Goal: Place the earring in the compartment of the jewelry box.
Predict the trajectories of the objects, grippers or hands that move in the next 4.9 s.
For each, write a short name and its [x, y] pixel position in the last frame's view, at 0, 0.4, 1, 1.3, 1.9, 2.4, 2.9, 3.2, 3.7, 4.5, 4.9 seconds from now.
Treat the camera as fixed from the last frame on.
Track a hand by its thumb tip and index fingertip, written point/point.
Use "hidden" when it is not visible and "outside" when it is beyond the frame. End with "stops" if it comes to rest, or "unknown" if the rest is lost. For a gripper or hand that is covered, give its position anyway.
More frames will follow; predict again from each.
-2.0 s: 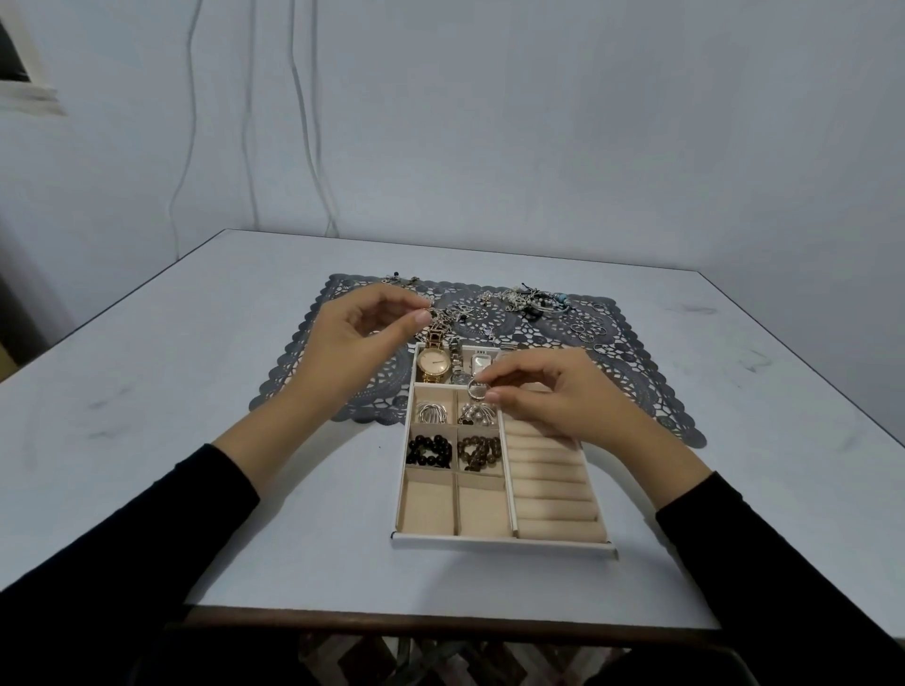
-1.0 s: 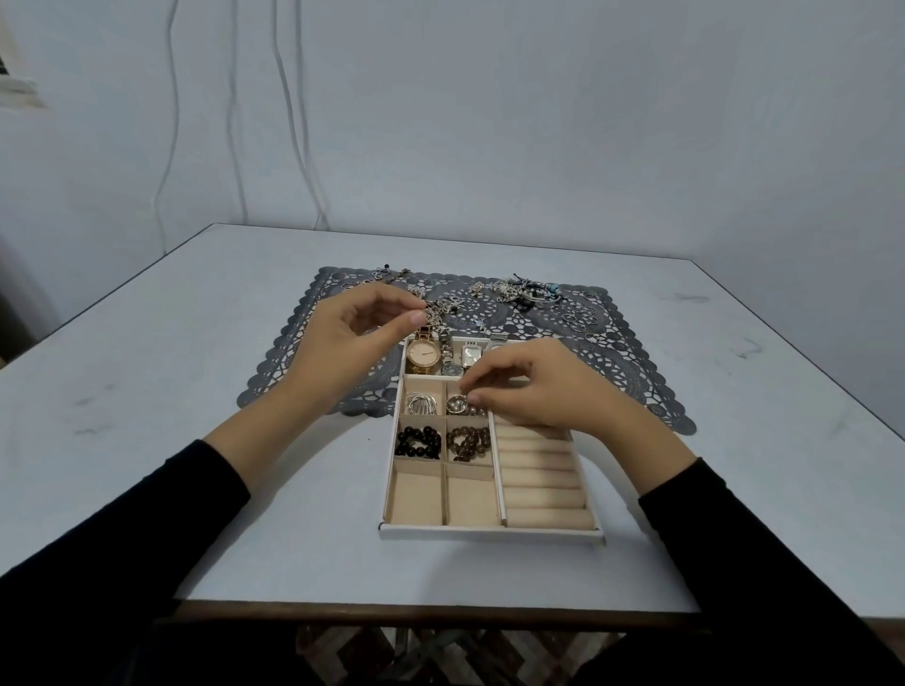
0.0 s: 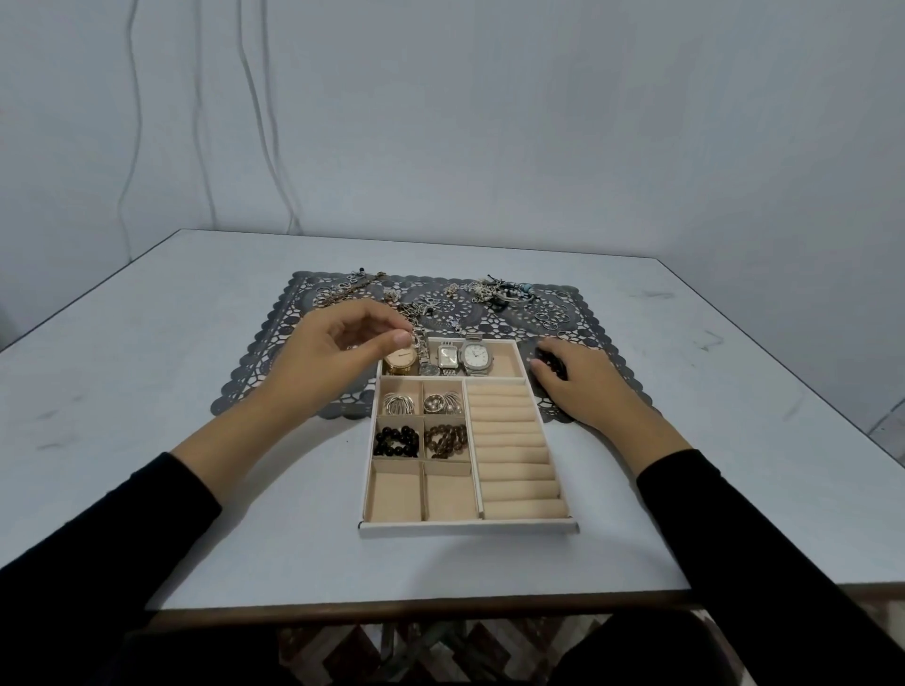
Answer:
round silver earring: [414, 339] [406, 387] [404, 403] stops
silver earring with blue stone: hidden hidden hidden hidden hidden [451, 324] [451, 324] [451, 324] [454, 318] [467, 268] [472, 261]
small ornate metal earring: hidden hidden hidden hidden hidden hidden hidden hidden [392, 302] [390, 260] [390, 275]
left hand: [407, 337]/[411, 326] [407, 380]/[410, 371] [408, 394]/[420, 387] [413, 392]/[420, 382] [361, 313]/[371, 304] [377, 296]/[385, 285] [394, 291]/[405, 291] [392, 298]/[402, 292] [391, 297]/[390, 291] [388, 251]/[387, 249] [389, 268]/[388, 267]
right hand: [535, 359]/[535, 351] [533, 359]/[534, 348] [532, 359]/[535, 342] [532, 359]/[534, 341] [540, 348]/[536, 339] [486, 303]/[480, 294] [451, 316]/[437, 307] [455, 325]/[437, 315] [459, 316]/[458, 311] [474, 268]/[468, 256] [487, 261]/[486, 246]

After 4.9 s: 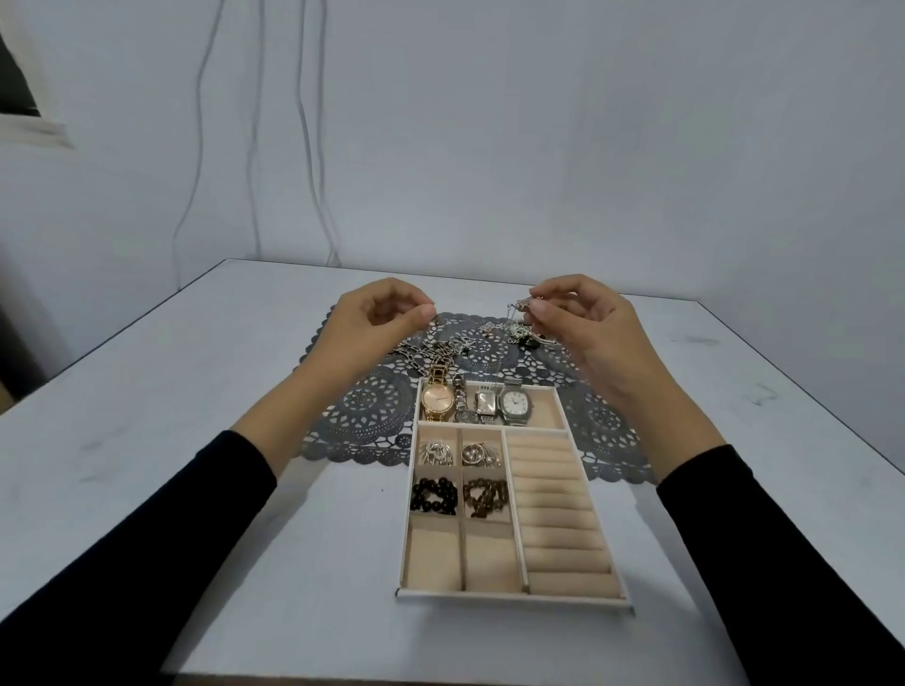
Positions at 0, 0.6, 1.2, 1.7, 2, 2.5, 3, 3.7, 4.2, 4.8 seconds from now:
silver earring with blue stone: [519, 310] [500, 392] [486, 429] [485, 441] [478, 447] stops
small ornate metal earring: [433, 318] [444, 334] [448, 336] [441, 331] [441, 332] [447, 341] [455, 369] [448, 416] [443, 442] [443, 451]
left hand: [433, 312]/[431, 310] [438, 334]/[435, 326] [444, 335]/[441, 330] [436, 324]/[433, 320] [439, 326]/[435, 321] [444, 336]/[441, 330] [452, 365]/[452, 356] [453, 410]/[455, 405] [452, 431]/[453, 428] [451, 444]/[458, 436]
right hand: [535, 310]/[533, 294] [508, 391]/[503, 374] [491, 425]/[480, 413] [485, 436]/[482, 430] [478, 436]/[474, 434] [485, 424]/[474, 423] [584, 395]/[583, 369] [574, 415]/[577, 406] stops

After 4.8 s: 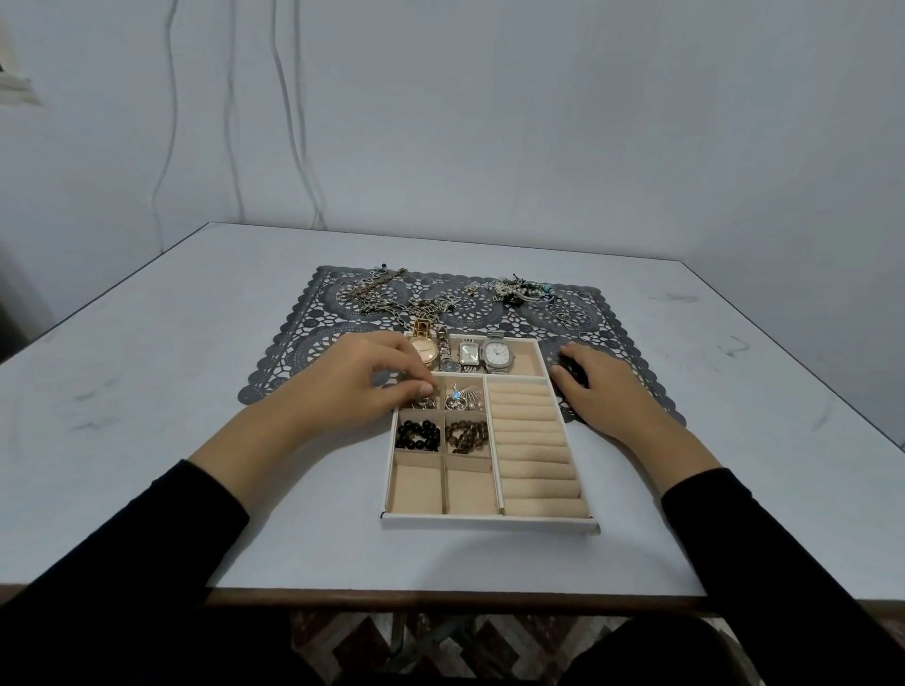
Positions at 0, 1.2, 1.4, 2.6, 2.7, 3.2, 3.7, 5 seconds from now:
silver cluster dangle earring: hidden [472, 287] [472, 287] [474, 291] [473, 290] [479, 268] [484, 255] [493, 328]
silver heart earring: hidden hidden hidden hidden [454, 302] [451, 304] [451, 262] [427, 328]
left hand: [434, 388]/[441, 383] [402, 288]/[408, 276] [402, 274]/[404, 260] [455, 285]/[460, 285] [457, 290]/[459, 291] [453, 295]/[448, 296] [447, 256]/[446, 257] [425, 318]/[422, 317]
right hand: [555, 364]/[559, 362] [519, 292]/[516, 277] [493, 280]/[489, 269] [476, 289]/[472, 286] [475, 288]/[474, 285] [482, 266]/[471, 259] [483, 254]/[489, 246] [501, 329]/[493, 310]

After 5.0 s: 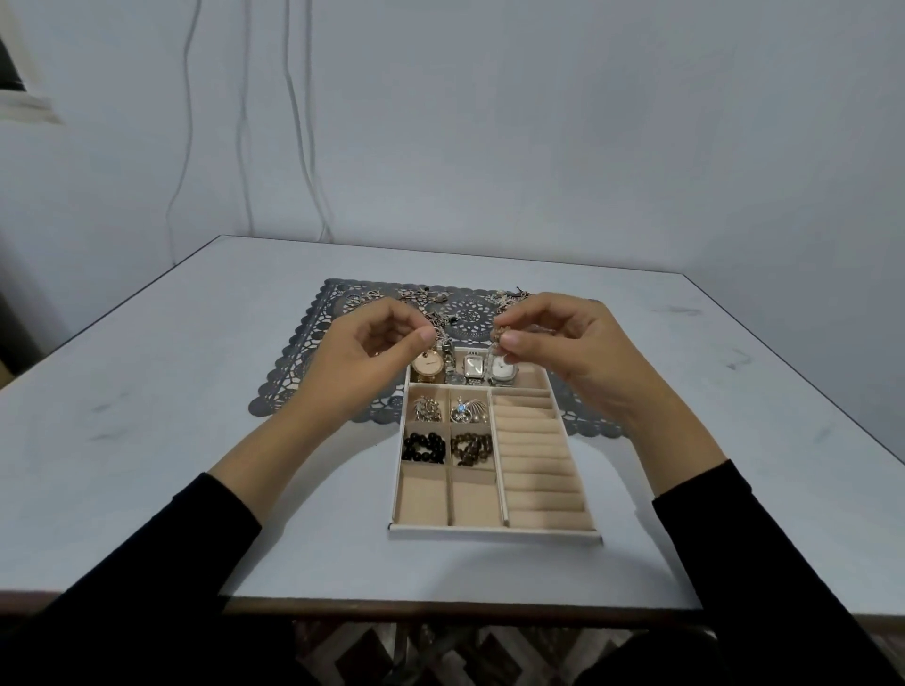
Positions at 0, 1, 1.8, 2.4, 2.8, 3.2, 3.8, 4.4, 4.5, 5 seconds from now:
silver cluster dangle earring: [498, 344] [467, 498] [472, 506] stops
silver heart earring: [433, 342] [431, 354] [436, 362] [441, 369] [446, 384] [444, 443] [423, 509] stops
left hand: [431, 333]/[428, 332] [427, 346]/[425, 344] [433, 353]/[432, 353] [441, 363]/[441, 361] [448, 377]/[448, 377] [441, 437]/[446, 433] [435, 501]/[446, 498] [426, 417]/[432, 408] [420, 374]/[421, 369] [388, 308]/[389, 296]
right hand: [506, 344]/[498, 326] [473, 494]/[456, 474] [474, 499]/[445, 487] [556, 366]/[549, 351] [565, 392]/[564, 385] [565, 393]/[563, 384] [563, 392]/[562, 379] [565, 389]/[561, 379] [569, 382]/[562, 379] [555, 321]/[549, 311]

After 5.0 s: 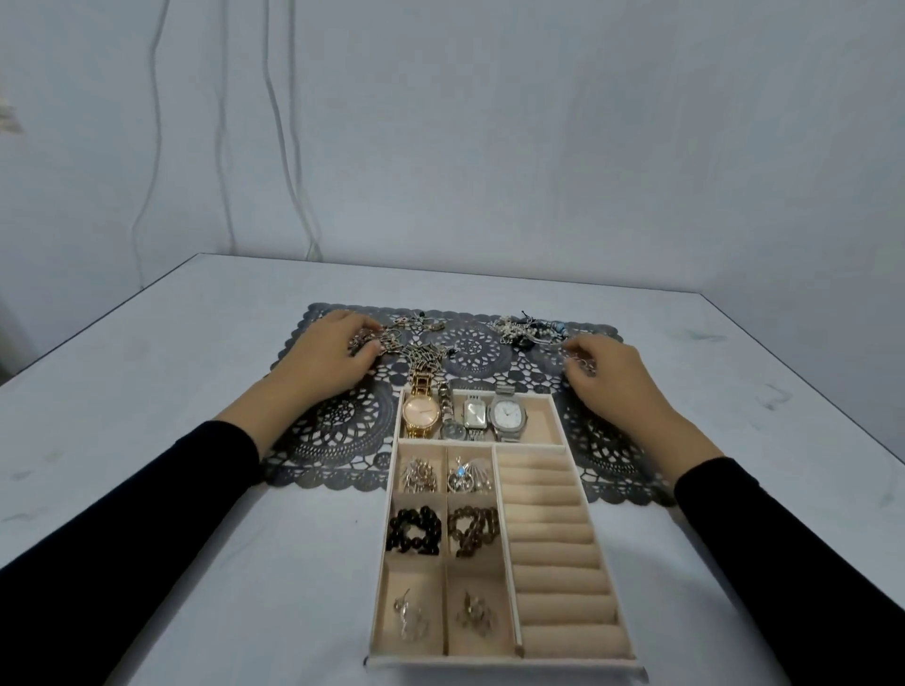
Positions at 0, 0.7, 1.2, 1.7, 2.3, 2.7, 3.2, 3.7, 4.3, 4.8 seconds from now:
silver hoop earring with flower stud: hidden hidden [493, 326] [493, 319] [493, 311] [500, 299] [500, 306] [501, 367] [491, 529] [477, 613]
silver hoop earring with flower stud: hidden hidden hidden [401, 328] [402, 329] [401, 292] [408, 302] [415, 371] [425, 411] [434, 427]
left hand: [377, 341]/[378, 327] [379, 316]/[396, 315] [396, 317]/[400, 316] [398, 325]/[398, 324] [402, 328]/[397, 326] [401, 292]/[396, 292] [402, 307]/[398, 299] [409, 372]/[407, 357] [418, 414]/[416, 399] [431, 426]/[430, 410]
right hand: [568, 357]/[561, 344] [502, 313]/[497, 311] [504, 318]/[489, 313] [499, 314]/[497, 311] [497, 312]/[499, 308] [509, 296]/[507, 288] [512, 306]/[511, 295] [517, 366]/[513, 342] [513, 522]/[487, 490] [480, 596]/[452, 569]

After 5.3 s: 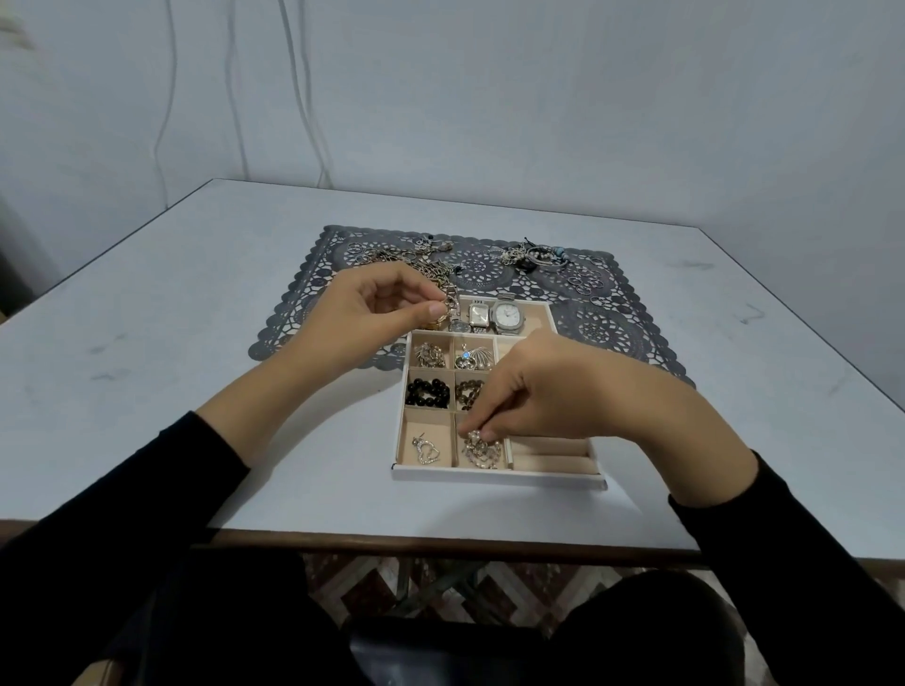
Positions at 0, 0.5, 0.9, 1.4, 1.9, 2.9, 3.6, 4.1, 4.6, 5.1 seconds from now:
silver hoop earring with flower stud: [448, 311] [449, 313] [449, 313] [449, 322] [454, 369] [430, 441] [426, 444] hidden hidden hidden
left hand: [443, 310]/[442, 299] [443, 315]/[442, 303] [445, 314]/[443, 303] [442, 323]/[443, 314] [446, 377]/[450, 364] [430, 435]/[450, 439] [404, 261]/[416, 258] [412, 246]/[414, 237] [432, 232]/[438, 231] [433, 242]/[438, 240]
right hand: [479, 433]/[453, 423] [481, 438]/[460, 429] [479, 438]/[454, 426] [567, 315]/[557, 291] [580, 349]/[579, 354] [579, 346]/[579, 348] [592, 291]/[585, 289] [519, 248]/[516, 238] [499, 241]/[487, 238] [499, 253]/[492, 253]

